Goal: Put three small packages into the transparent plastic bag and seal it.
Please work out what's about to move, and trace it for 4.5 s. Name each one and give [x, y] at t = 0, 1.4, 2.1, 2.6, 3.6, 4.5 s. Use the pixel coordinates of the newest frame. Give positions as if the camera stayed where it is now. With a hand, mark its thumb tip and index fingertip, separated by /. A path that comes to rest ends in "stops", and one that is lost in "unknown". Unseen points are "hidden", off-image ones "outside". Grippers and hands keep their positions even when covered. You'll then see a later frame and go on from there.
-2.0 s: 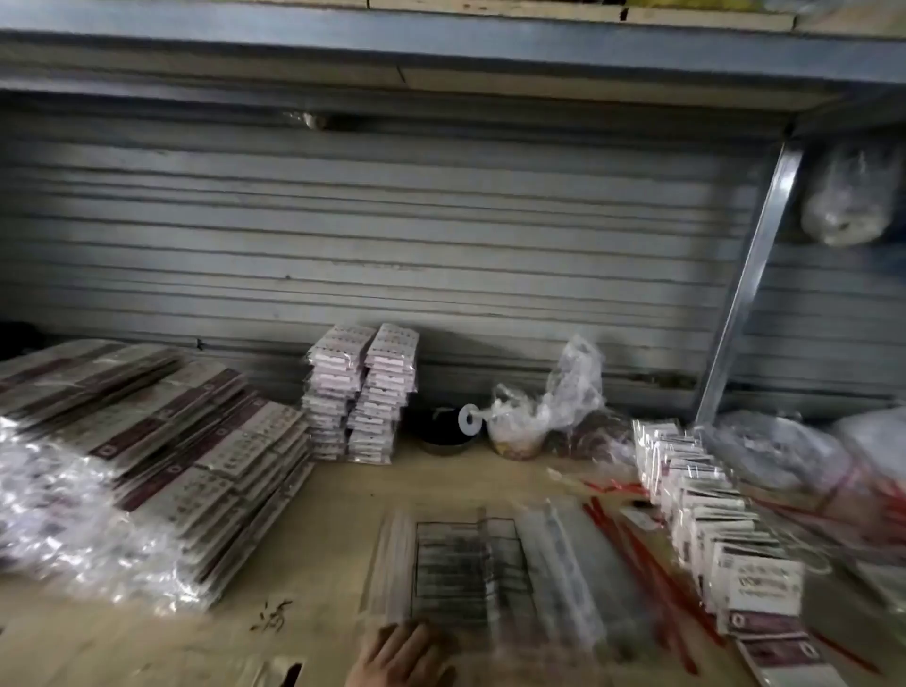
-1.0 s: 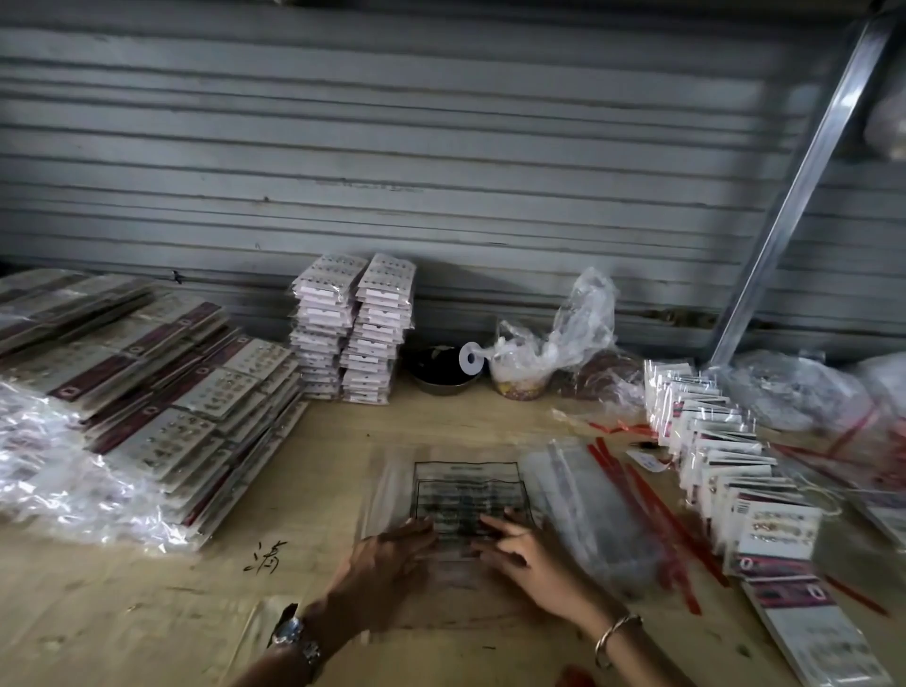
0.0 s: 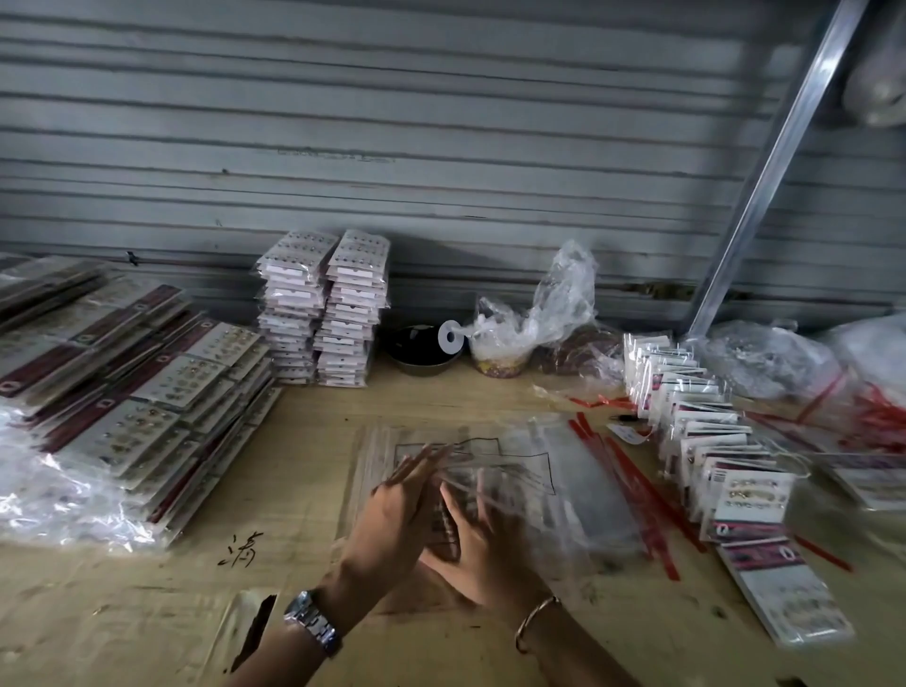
small earring card package: [781, 589] [781, 589] [781, 589] [781, 589] [781, 589] [783, 611]
left hand: [436, 473]/[452, 438] [469, 555]/[454, 511] [460, 535]/[471, 520] [466, 507]/[456, 507] [467, 487]/[476, 474] [467, 504]/[481, 484]
right hand: [416, 540]/[443, 483] [504, 512]/[494, 494] [503, 533]/[491, 501] [469, 563]/[463, 588] [444, 539]/[476, 468] [752, 558]/[709, 520]

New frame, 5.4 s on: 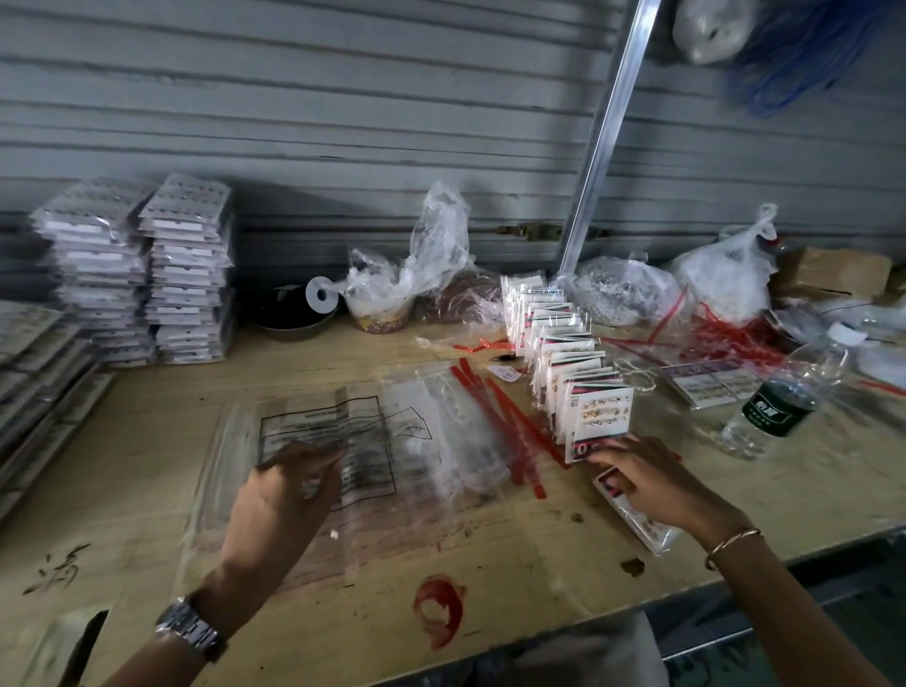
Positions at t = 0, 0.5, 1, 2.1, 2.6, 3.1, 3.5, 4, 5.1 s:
transparent plastic bag with printed warning: [361, 479] [354, 483] [350, 485] [352, 483] [350, 489] [342, 495] [343, 489] [345, 488] [351, 492]
small earring card package: [644, 517] [611, 503] [453, 547] [311, 473] [294, 482] stops
small earring card package: [599, 422] [599, 422] [599, 422] [599, 422] [599, 422] [599, 422] [578, 422] [585, 427] [437, 562]
left hand: [334, 477]/[349, 453] [339, 472]/[349, 455] [351, 458]/[357, 444] [370, 465]/[379, 424] [367, 470]/[379, 430] [358, 499]/[371, 461] [360, 502]/[368, 461] [365, 500]/[369, 460] [372, 483]/[386, 469]
right hand: [611, 479]/[584, 458] [582, 465]/[588, 472] [475, 484]/[478, 479] [383, 484]/[381, 468] [369, 489]/[355, 500] [401, 488]/[388, 481] [591, 441]/[583, 379] [597, 431]/[596, 424] [461, 512]/[468, 513]

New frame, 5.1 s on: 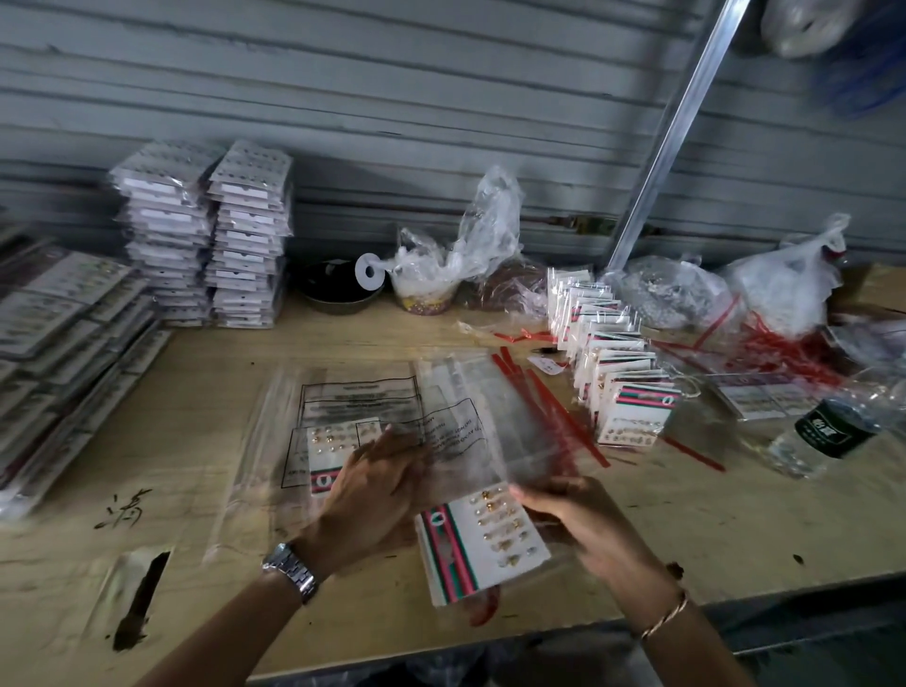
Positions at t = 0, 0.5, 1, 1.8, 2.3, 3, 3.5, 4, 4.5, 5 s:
small earring card package: [481, 544] [473, 513] [457, 514] [448, 460] [436, 431] [436, 440] [422, 433] stops
left hand: [419, 460]/[430, 448] [412, 453]/[426, 435] [419, 455]/[423, 435] [427, 464]/[445, 440] [435, 480]/[454, 435] [405, 466]/[435, 434] [399, 476]/[434, 447] [417, 483]/[435, 439] [432, 486]/[437, 462] [441, 485]/[458, 450]
right hand: [509, 498]/[511, 500] [519, 495]/[520, 494] [478, 563]/[476, 541] [447, 513]/[431, 489] [435, 479]/[425, 471] [439, 465]/[471, 441] [430, 468]/[468, 435] [442, 464]/[454, 418] [621, 422]/[619, 387] [641, 424]/[647, 417]

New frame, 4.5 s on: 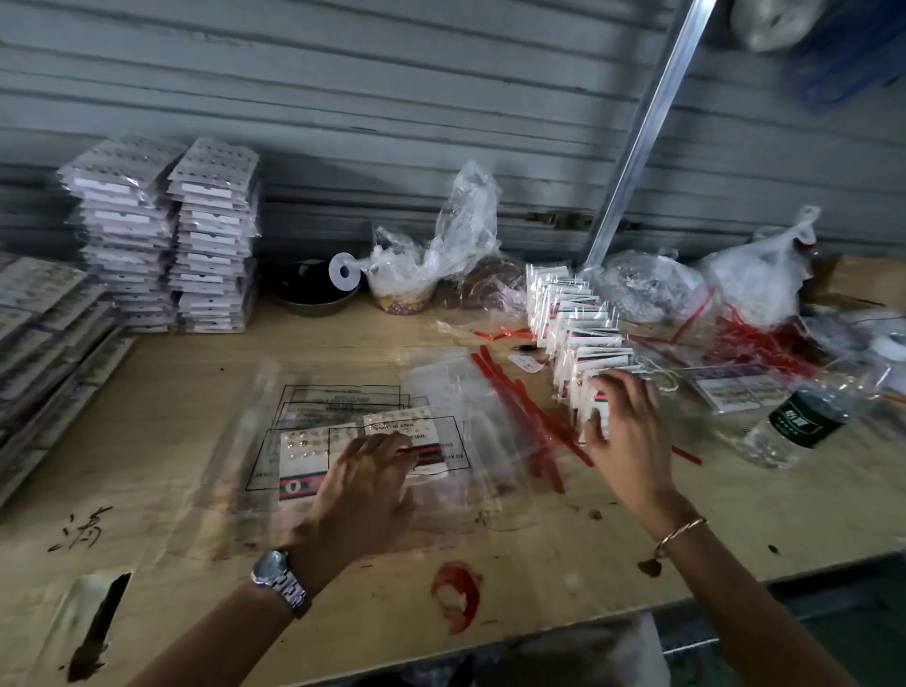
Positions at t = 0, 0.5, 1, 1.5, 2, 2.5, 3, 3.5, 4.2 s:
transparent plastic bag with printed warning: [375, 475] [377, 475] [378, 472] [379, 476] [381, 475] [396, 476] stops
small earring card package: [604, 411] [607, 412] [585, 469] [524, 581] [498, 506] [499, 481] [501, 472] [495, 461] [492, 452]
left hand: [409, 491]/[415, 466] [419, 490]/[436, 453] [432, 495]/[437, 480] [464, 477]/[469, 465] [462, 461]/[479, 439] [468, 474]/[482, 441] stops
right hand: [599, 419]/[596, 384] [619, 420]/[625, 414] [594, 441]/[603, 438] [551, 540]/[557, 541] [540, 519]/[537, 524] [530, 500]/[526, 507] [515, 503]/[522, 500] [490, 491]/[502, 483] [469, 498]/[471, 481]

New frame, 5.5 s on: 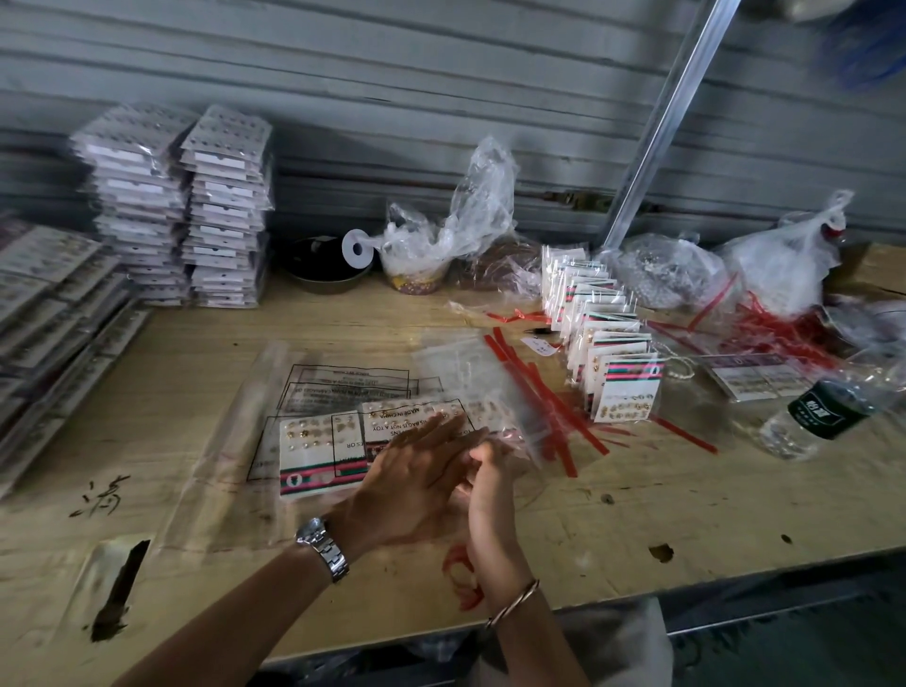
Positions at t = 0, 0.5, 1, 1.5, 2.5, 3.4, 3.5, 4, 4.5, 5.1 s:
transparent plastic bag with printed warning: [403, 458] [398, 458] [399, 458] [398, 457] [400, 457] [395, 456] [396, 457] [390, 466] stops
small earring card package: [493, 428] [483, 428] [485, 431] [479, 424] [471, 418] stops
left hand: [465, 456]/[483, 424] [461, 453]/[482, 424] [463, 453]/[464, 398] [436, 469]/[443, 417] [427, 475]/[456, 431] [402, 515]/[404, 444] [363, 512]/[355, 434] [263, 517]/[230, 554] [263, 512]/[260, 551] [261, 518]/[267, 549]
right hand: [469, 442]/[461, 451] [468, 474]/[484, 437] [440, 493]/[447, 443] [445, 481]/[445, 448] [451, 505]/[465, 475] [429, 508]/[418, 470] [418, 508]/[404, 470] [302, 538]/[302, 539] [246, 556]/[257, 545] [298, 576]/[273, 551]

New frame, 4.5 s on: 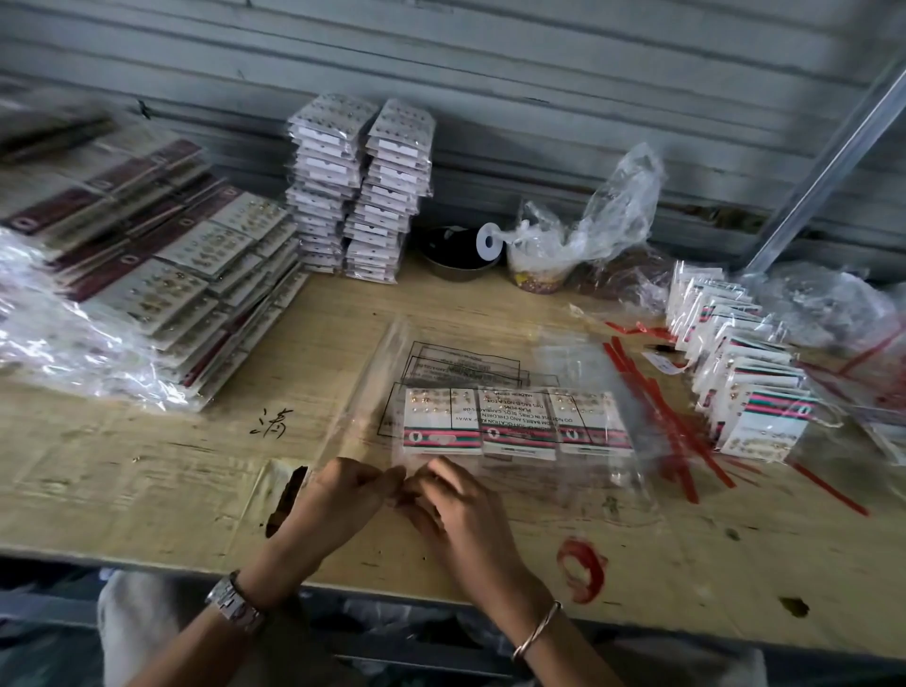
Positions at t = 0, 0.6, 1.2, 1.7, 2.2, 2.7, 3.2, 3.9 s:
left hand: [400, 465]/[393, 499] [400, 470]/[403, 498] [402, 474]/[396, 507] [402, 482]/[387, 507] [399, 472]/[395, 502] [402, 478]/[402, 505] [397, 485]/[376, 512] [399, 482]/[375, 515]
right hand: [395, 498]/[400, 492] [424, 529]/[410, 501] [398, 501]/[402, 497] [401, 502]/[408, 509] [404, 498]/[411, 497] [399, 503]/[403, 495] [431, 520]/[410, 502] [416, 514]/[407, 507]

